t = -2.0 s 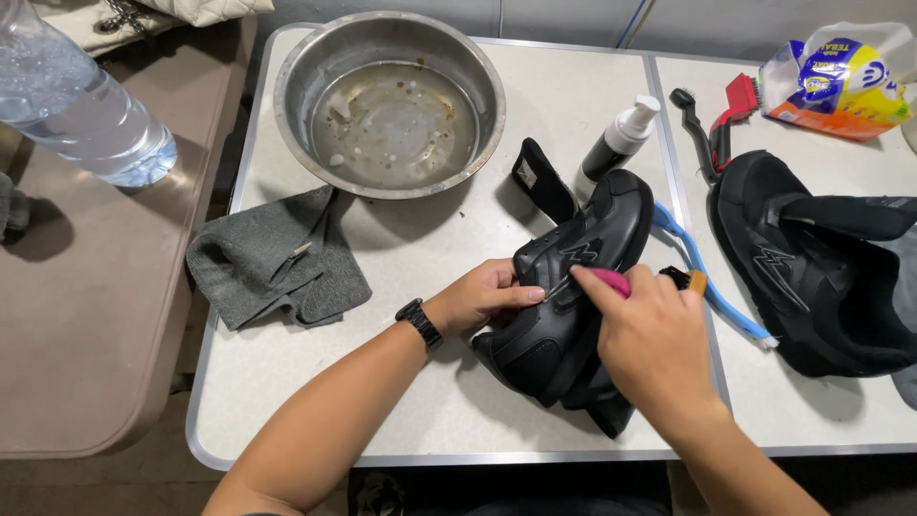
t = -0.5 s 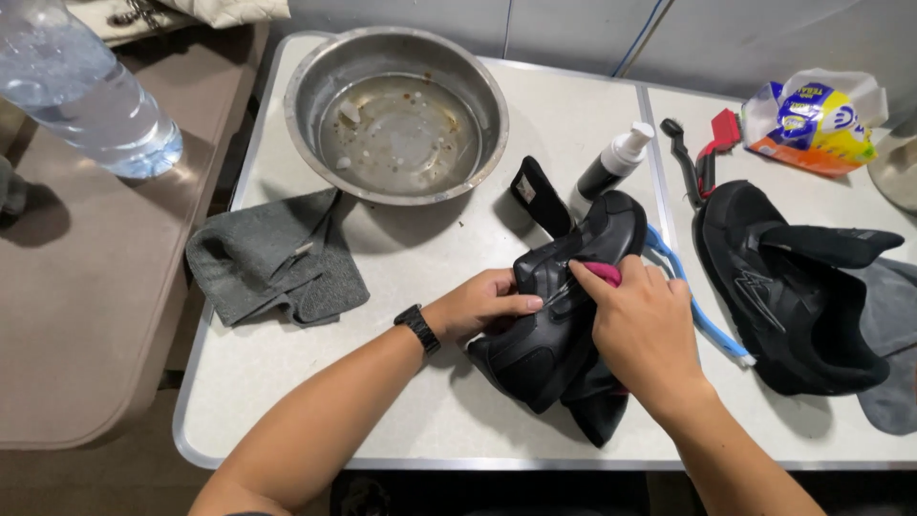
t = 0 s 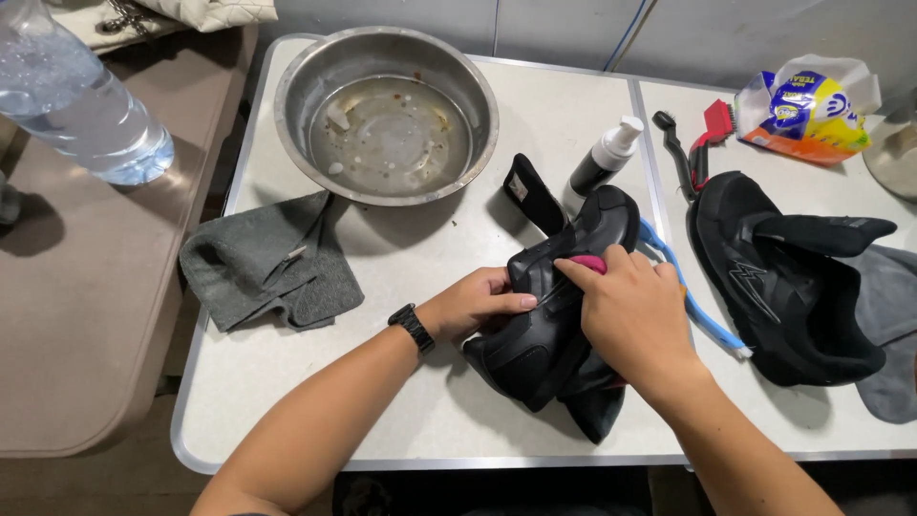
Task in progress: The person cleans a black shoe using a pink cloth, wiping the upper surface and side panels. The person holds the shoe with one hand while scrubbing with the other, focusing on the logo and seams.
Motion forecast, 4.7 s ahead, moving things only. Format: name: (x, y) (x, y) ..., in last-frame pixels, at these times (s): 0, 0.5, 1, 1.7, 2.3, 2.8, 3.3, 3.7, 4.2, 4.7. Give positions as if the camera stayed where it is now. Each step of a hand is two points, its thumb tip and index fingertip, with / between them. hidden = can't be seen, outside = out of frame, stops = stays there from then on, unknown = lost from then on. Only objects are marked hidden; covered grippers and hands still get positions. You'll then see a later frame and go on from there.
pink and dark gray cloth: (589, 268) (609, 274) (614, 283) (606, 277) (588, 273) (602, 283) (607, 285) (582, 310) (598, 281) (588, 270)
right hand: (598, 281)/(567, 267) (616, 285)/(582, 263) (612, 299)/(583, 270) (611, 290)/(580, 270) (597, 285)/(567, 268) (604, 302)/(575, 277) (612, 306)/(579, 271) (590, 331)/(545, 301) (604, 296)/(569, 274) (600, 284)/(562, 271)

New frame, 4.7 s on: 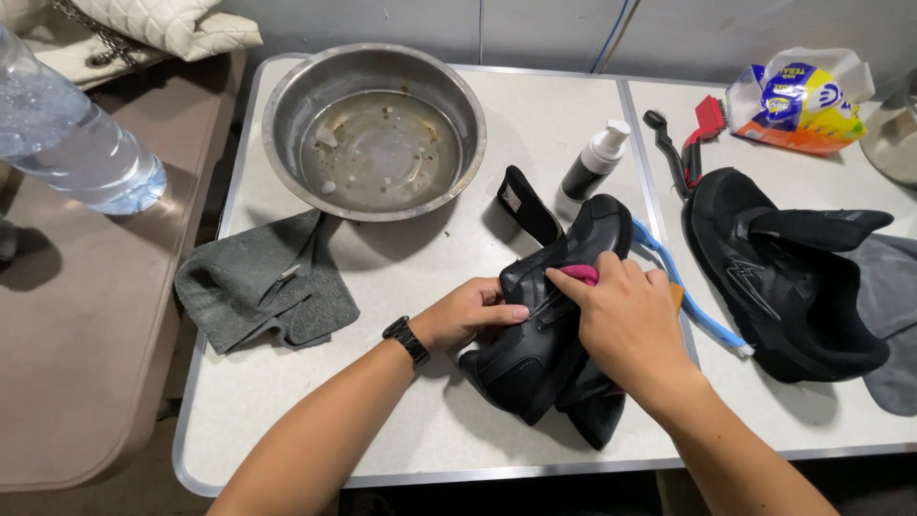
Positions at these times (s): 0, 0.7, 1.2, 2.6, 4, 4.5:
pink and dark gray cloth: (582, 277) (611, 282) (574, 324) (609, 278) (598, 287) (588, 275)
right hand: (594, 290)/(555, 278) (617, 298)/(582, 279) (581, 341)/(538, 313) (617, 294)/(581, 277) (604, 303)/(568, 283) (596, 292)/(562, 279)

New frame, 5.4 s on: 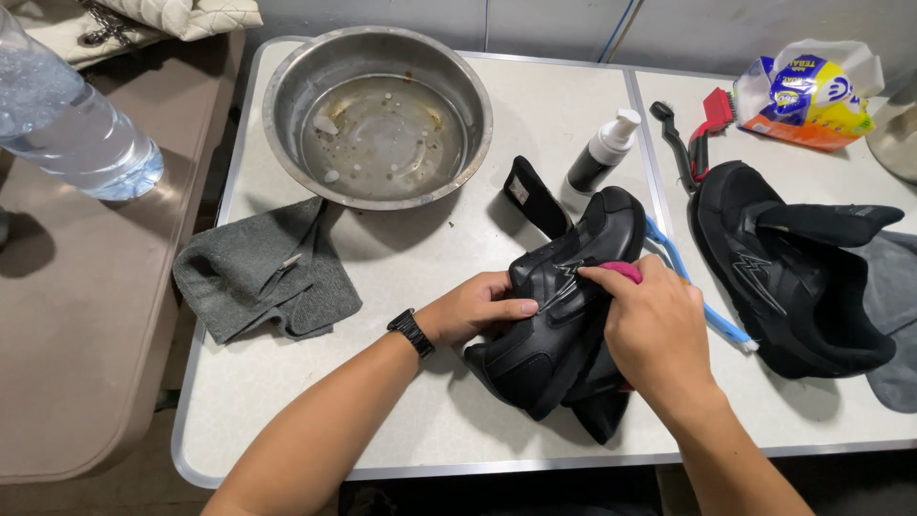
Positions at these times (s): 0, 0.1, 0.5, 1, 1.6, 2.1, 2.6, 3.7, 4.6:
pink and dark gray cloth: (622, 274) (621, 276) (576, 313) (603, 279) (587, 270) (609, 270) (618, 273) (609, 274) (604, 270)
right hand: (623, 290)/(586, 274) (623, 294)/(587, 274) (585, 331)/(543, 304) (610, 296)/(575, 276) (597, 285)/(561, 273) (618, 287)/(580, 269) (622, 290)/(587, 276) (614, 288)/(578, 275) (610, 287)/(577, 276)

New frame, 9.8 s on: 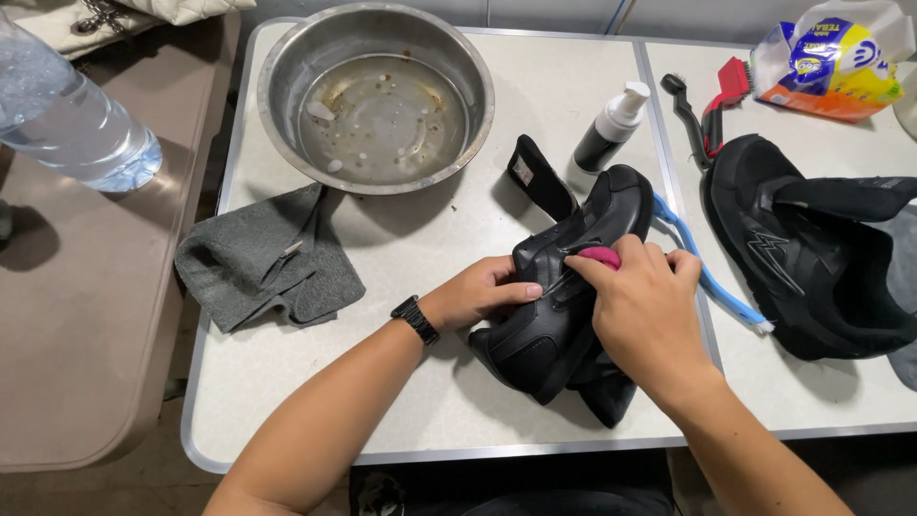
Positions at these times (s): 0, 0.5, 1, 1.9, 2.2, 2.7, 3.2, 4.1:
pink and dark gray cloth: (600, 259) (592, 282) (612, 270) (588, 249) (616, 241) (613, 250) (578, 289) (609, 249)
right hand: (611, 274)/(578, 266) (597, 297)/(570, 283) (616, 289)/(583, 273) (601, 262)/(571, 260) (626, 257)/(593, 248) (619, 269)/(588, 261) (583, 303)/(553, 300) (620, 268)/(584, 258)

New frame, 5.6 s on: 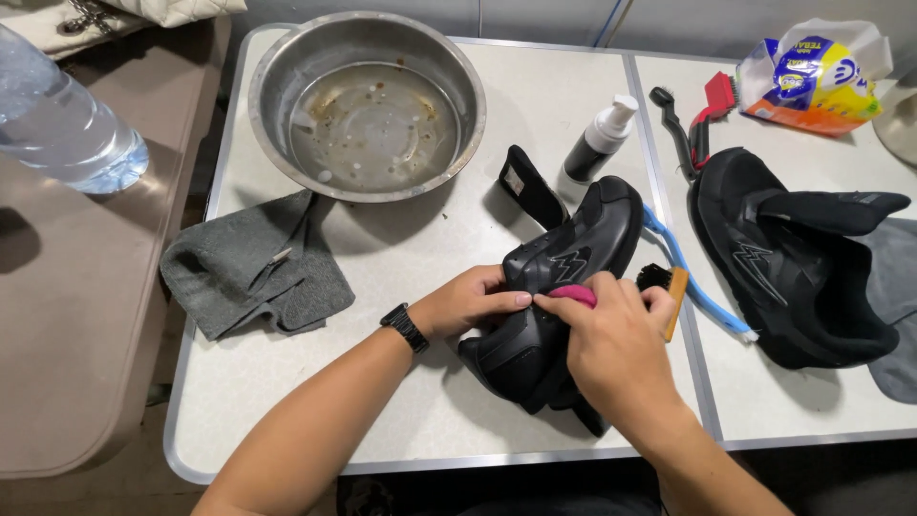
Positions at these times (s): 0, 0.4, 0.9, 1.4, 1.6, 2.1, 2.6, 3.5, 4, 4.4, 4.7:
pink and dark gray cloth: (575, 297) (606, 265) (589, 257) (603, 260) (603, 269) (581, 294) (617, 265) (623, 296) (611, 324) (632, 306) (612, 305)
left hand: (535, 297)/(546, 293) (533, 297)/(547, 290) (533, 298)/(547, 292) (533, 300)/(549, 292) (534, 299)/(549, 291) (535, 299)/(550, 289) (534, 301)/(549, 292) (534, 326)/(553, 280) stops
right hand: (579, 313)/(547, 310) (613, 282)/(577, 274) (600, 272)/(562, 266) (612, 280)/(577, 271) (613, 287)/(576, 281) (588, 314)/(554, 306) (625, 283)/(591, 273) (620, 331)/(588, 255) (603, 358)/(563, 293) (613, 269)/(599, 249) (589, 265)/(587, 249)

